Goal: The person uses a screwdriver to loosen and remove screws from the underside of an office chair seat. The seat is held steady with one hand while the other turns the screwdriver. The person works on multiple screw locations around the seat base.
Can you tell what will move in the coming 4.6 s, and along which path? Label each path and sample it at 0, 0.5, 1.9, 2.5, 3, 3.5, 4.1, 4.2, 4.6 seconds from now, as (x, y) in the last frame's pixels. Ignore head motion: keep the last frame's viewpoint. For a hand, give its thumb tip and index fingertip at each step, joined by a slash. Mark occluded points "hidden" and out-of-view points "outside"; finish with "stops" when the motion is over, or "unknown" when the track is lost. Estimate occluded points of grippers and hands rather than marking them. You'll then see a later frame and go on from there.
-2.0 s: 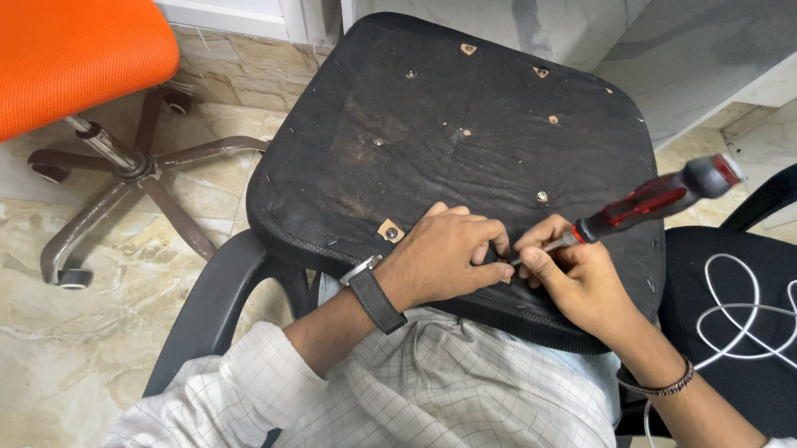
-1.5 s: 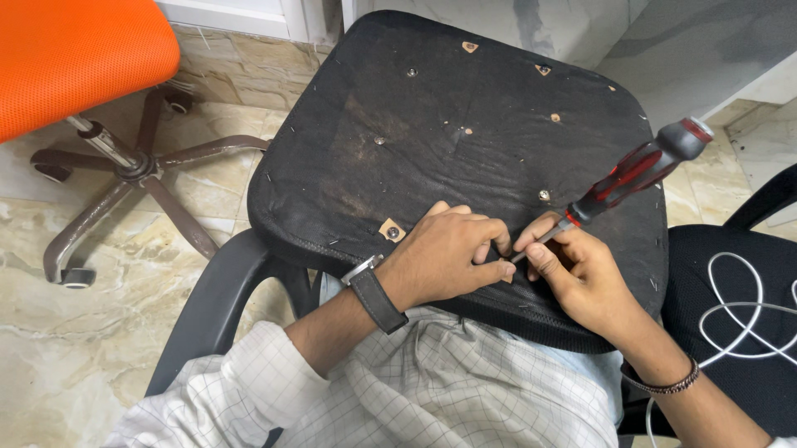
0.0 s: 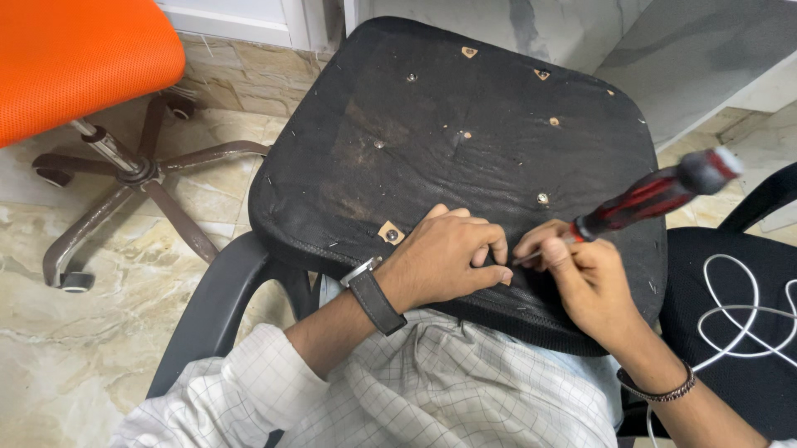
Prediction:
red and black screwdriver: (635, 205) (648, 138) (643, 142) (673, 219) (666, 242) (617, 137) (611, 175) (619, 157) (596, 162)
black office chair seat: (461, 178) (455, 181) (438, 192) (448, 213) (468, 221) (463, 233) (468, 239) (466, 236) (466, 231)
left hand: (509, 281)/(496, 267) (461, 244)/(454, 218) (275, 159)/(245, 139) (281, 86)/(274, 84) (349, 135)/(326, 96) (506, 279)/(510, 255) (500, 255)/(486, 246) (502, 253)/(489, 245) (501, 246)/(488, 239)
right hand: (547, 242)/(529, 266) (648, 180)/(639, 204) (635, 169)/(624, 181) (645, 263)/(633, 278) (657, 302)/(642, 327) (608, 202)/(593, 220) (529, 212)/(513, 228) (533, 204)/(520, 221) (518, 214)/(514, 223)

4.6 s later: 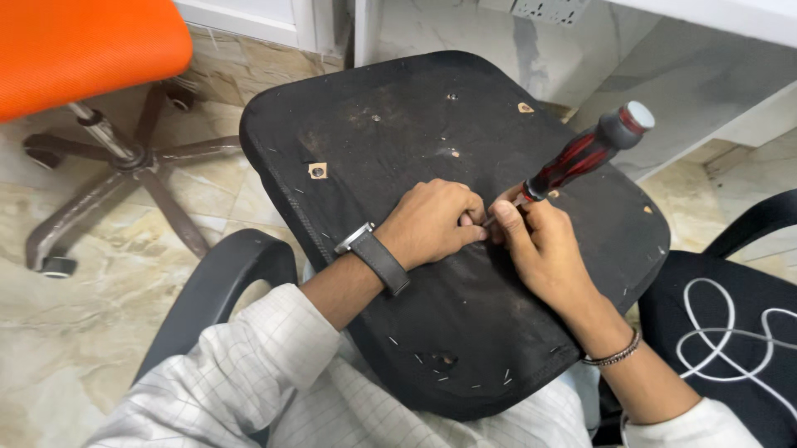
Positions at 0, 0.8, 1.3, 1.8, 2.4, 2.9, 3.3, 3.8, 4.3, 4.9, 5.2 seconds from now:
red and black screwdriver: (573, 164) (559, 162) (540, 151) (551, 157) (543, 155) (559, 154) (558, 147) (572, 158) (576, 164) (553, 163) (550, 149)
right hand: (501, 206)/(497, 215) (489, 210)/(495, 210) (483, 203)/(492, 207) (496, 204)/(501, 202) (492, 211)/(492, 199) (491, 210)/(499, 210) (494, 210)/(490, 199) (502, 201)/(498, 200) (500, 202)/(506, 202) (494, 211)/(497, 202) (500, 207)/(493, 196)

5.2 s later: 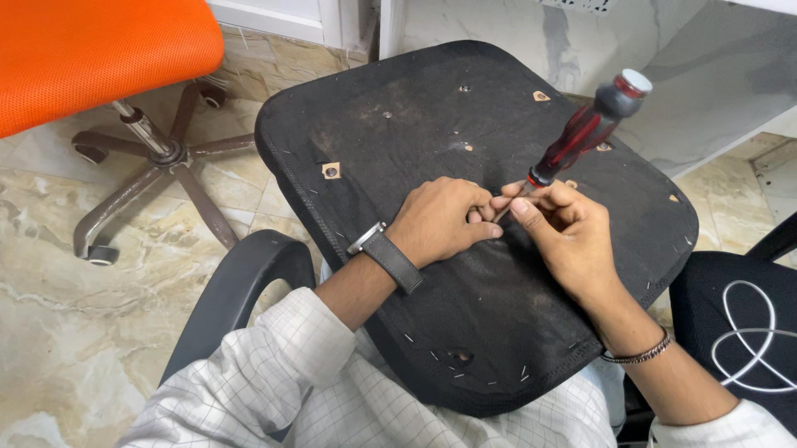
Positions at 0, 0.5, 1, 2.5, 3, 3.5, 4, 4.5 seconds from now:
red and black screwdriver: (573, 143) (587, 145) (593, 149) (587, 138) (604, 158) (603, 156) (600, 166) (598, 167)
right hand: (519, 204)/(512, 193) (525, 199)/(516, 191) (521, 201)/(523, 194) (519, 204)/(517, 192) (513, 207)/(513, 196) (511, 207)/(509, 189) (514, 205)/(524, 209) (514, 206)/(520, 203)

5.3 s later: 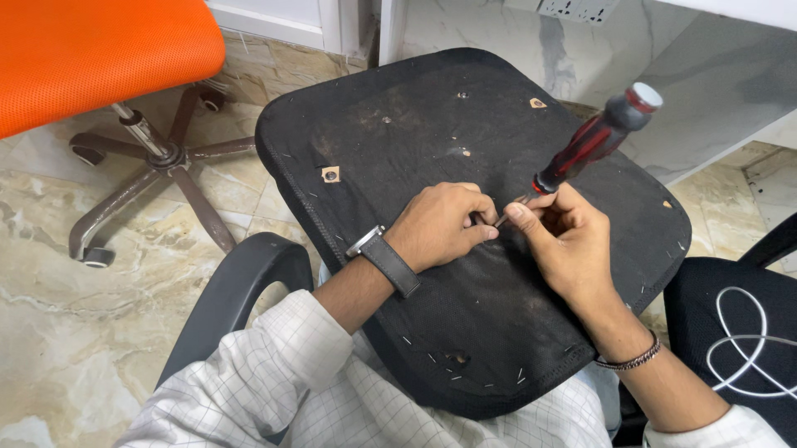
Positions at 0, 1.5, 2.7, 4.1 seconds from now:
red and black screwdriver: (580, 152) (587, 165) (582, 164) (557, 162)

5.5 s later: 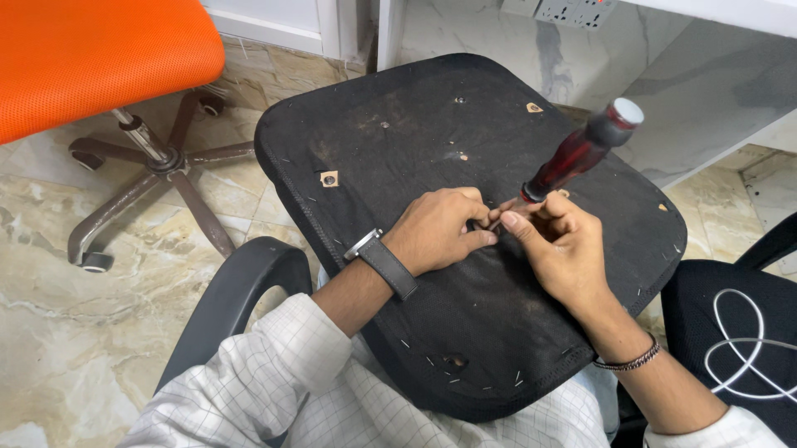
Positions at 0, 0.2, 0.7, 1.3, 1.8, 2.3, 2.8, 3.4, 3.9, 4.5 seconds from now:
red and black screwdriver: (568, 162) (576, 153) (584, 161) (580, 160) (578, 158) (575, 155) (570, 153) (583, 157) (606, 211) (618, 178)
right hand: (507, 217)/(506, 210) (510, 214)/(507, 204) (513, 213)/(518, 213) (511, 215)/(511, 212) (513, 212)/(511, 203) (516, 211)/(515, 199) (513, 212)/(508, 200) (512, 213)/(506, 203) (515, 210)/(516, 210) (535, 200)/(531, 207)

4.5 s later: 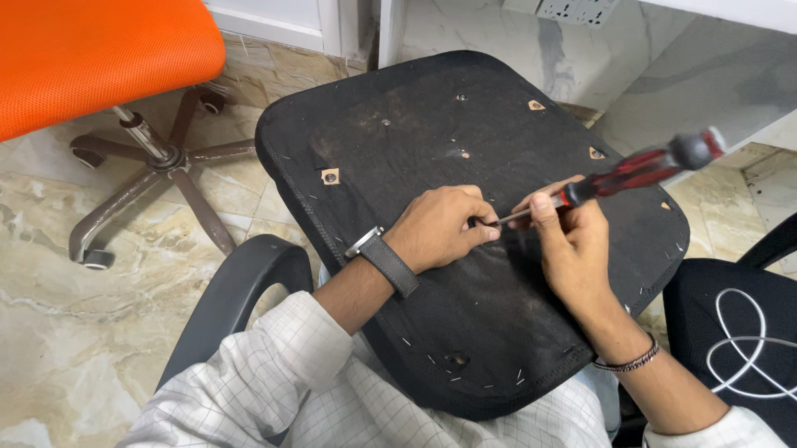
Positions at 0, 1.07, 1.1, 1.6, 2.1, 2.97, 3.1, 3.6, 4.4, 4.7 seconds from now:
red and black screwdriver: (620, 175) (598, 168) (595, 166) (578, 166) (579, 173) (589, 149) (597, 157) (590, 169) (590, 161) (577, 165)
right hand: (537, 197)/(532, 205) (513, 213)/(518, 208) (513, 213)/(516, 207) (515, 214)/(513, 206) (509, 216)/(517, 209) (520, 204)/(530, 192) (520, 204)/(524, 198) (520, 209)/(513, 206) (520, 210)/(511, 201) (513, 212)/(515, 205)

